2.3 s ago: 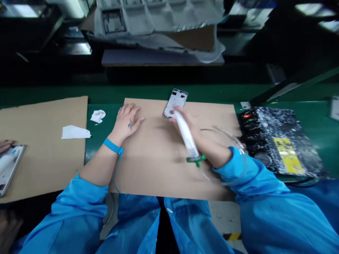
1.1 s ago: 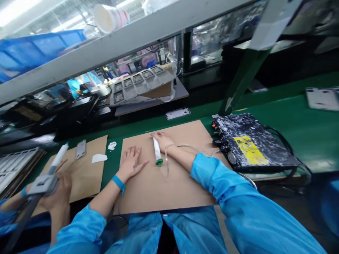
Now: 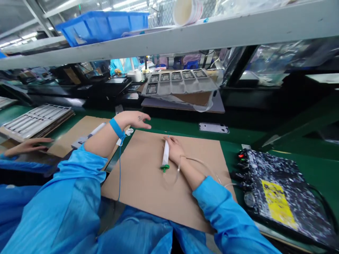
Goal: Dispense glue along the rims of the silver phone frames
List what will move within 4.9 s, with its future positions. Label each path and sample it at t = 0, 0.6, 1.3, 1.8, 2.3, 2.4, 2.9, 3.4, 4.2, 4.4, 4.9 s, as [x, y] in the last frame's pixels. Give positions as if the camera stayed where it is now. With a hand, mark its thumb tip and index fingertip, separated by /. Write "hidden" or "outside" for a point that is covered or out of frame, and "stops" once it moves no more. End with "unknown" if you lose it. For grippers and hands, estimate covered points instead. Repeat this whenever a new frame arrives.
white glue syringe with green cap: [166, 154] [168, 158] [167, 152] [179, 140] [187, 146] [188, 147] [183, 151] stops
silver phone frame: [119, 109] [123, 111] [140, 129] [159, 149] [160, 154] [158, 157] [157, 155] stops
left hand: [150, 125]/[150, 118] [133, 120]/[130, 117] unknown
right hand: [165, 145]/[165, 137] [166, 146]/[165, 140] [166, 140]/[165, 133] [170, 129]/[176, 123] unknown

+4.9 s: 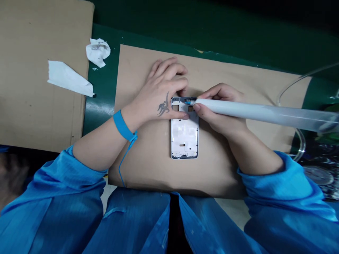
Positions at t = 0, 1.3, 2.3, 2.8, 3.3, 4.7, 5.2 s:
white glue syringe with green cap: [266, 114] [266, 112] [264, 112] [266, 112] [267, 112] [239, 47] [268, 31]
silver phone frame: [184, 128] [185, 128] [185, 128] [184, 128] [184, 128] [219, 24] outside
left hand: [185, 121]/[179, 99] [183, 119]/[181, 100] [183, 119]/[180, 99] [186, 120]/[180, 100] [186, 119]/[180, 100] [167, 87]/[167, 71] [164, 87]/[165, 72]
right hand: [191, 104]/[199, 103] [193, 102]/[203, 103] [191, 101]/[200, 100] [188, 102]/[200, 99] [191, 100]/[203, 100] [228, 29]/outside outside

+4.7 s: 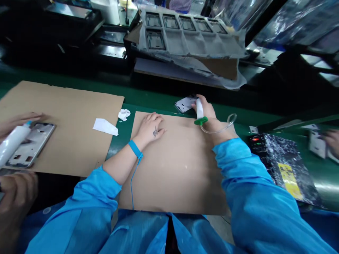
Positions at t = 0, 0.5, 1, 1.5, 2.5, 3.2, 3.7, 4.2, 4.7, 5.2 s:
white glue syringe with green cap: [200, 111] [202, 111] [176, 79] [152, 50] hidden [216, 143] [213, 141] stops
silver phone frame: [186, 104] [216, 115] stops
silver phone frame: [155, 40] [155, 40] [155, 40] hidden hidden [171, 148] [176, 155] stops
left hand: [164, 130]/[164, 123] [163, 130]/[163, 123] [164, 133]/[162, 126] [164, 134]/[163, 127] [163, 135]/[163, 127] [174, 141]/[171, 128] [178, 148]/[170, 136] [178, 150]/[172, 137] [179, 149]/[173, 137] [177, 147]/[173, 137]
right hand: [191, 105]/[195, 95] [188, 96]/[187, 87] unknown

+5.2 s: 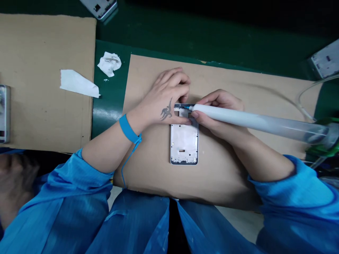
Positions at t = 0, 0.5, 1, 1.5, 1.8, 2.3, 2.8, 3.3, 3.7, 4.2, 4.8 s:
white glue syringe with green cap: [262, 123] [263, 121] [263, 121] [263, 120] [264, 120] [265, 118] [268, 119] [260, 121] [267, 120] [291, 118] [257, 124]
silver phone frame: [184, 134] [185, 135] [185, 134] [185, 134] [185, 135] [184, 135] [184, 134] [184, 134] [184, 134] [188, 125] [189, 143]
left hand: [186, 121]/[182, 106] [186, 123]/[181, 106] [187, 124]/[181, 105] [186, 124]/[181, 106] [186, 124]/[182, 106] [186, 126]/[181, 106] [190, 126]/[182, 106] [189, 126]/[181, 106] [188, 126]/[181, 106] [182, 116]/[165, 103] [190, 125]/[193, 101]
right hand: [189, 113]/[198, 109] [187, 115]/[198, 109] [187, 116]/[200, 109] [188, 114]/[201, 110] [189, 114]/[202, 110] [189, 112]/[203, 109] [189, 109]/[201, 106] [187, 112]/[198, 106] [188, 111]/[201, 106] [241, 84]/[235, 89] [216, 98]/[224, 71]

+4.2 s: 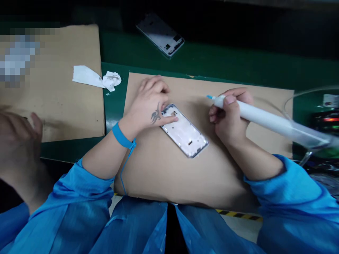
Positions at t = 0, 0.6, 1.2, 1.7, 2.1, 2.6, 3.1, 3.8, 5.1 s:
white glue syringe with green cap: [268, 121] [241, 127] [259, 120] [250, 124] [249, 123] [251, 122] [251, 121] [253, 121] [255, 119]
silver phone frame: [184, 131] [190, 148] [181, 139] stops
left hand: [178, 123]/[162, 112] [185, 131]/[186, 109] [182, 131]/[178, 113] [184, 130]/[177, 115] stops
right hand: [224, 95]/[221, 98] [203, 107]/[210, 84] [194, 111]/[199, 111] [183, 119]/[195, 114] [183, 117]/[194, 114] [182, 119]/[194, 115] [182, 119]/[195, 115] [183, 118]/[195, 115] [184, 116]/[196, 112]

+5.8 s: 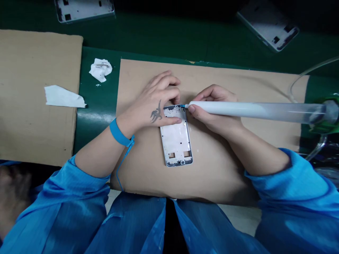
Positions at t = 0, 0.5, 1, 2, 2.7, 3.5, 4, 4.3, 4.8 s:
white glue syringe with green cap: [261, 111] [273, 110] [211, 116] [302, 43] [234, 121] [246, 115] [252, 117] [247, 119] [239, 118]
silver phone frame: [176, 135] [177, 134] [181, 98] [273, 18] stops
silver phone frame: [268, 24] [268, 24] [268, 24] [277, 28] [177, 109] [168, 116] [176, 133] stops
left hand: [182, 126]/[175, 108] [184, 122]/[178, 103] [147, 80]/[155, 70] [146, 85]/[153, 77] [168, 114]/[169, 65] [174, 110]/[158, 80] [179, 128]/[170, 105] [179, 128]/[172, 109] [181, 129]/[174, 107]
right hand: [180, 110]/[194, 104] [196, 102]/[203, 102] [184, 96]/[185, 79] [283, 42]/[305, 19] [196, 104]/[197, 89] [207, 98]/[203, 73] [190, 107]/[195, 102] [185, 114]/[192, 106] [180, 117]/[189, 106]

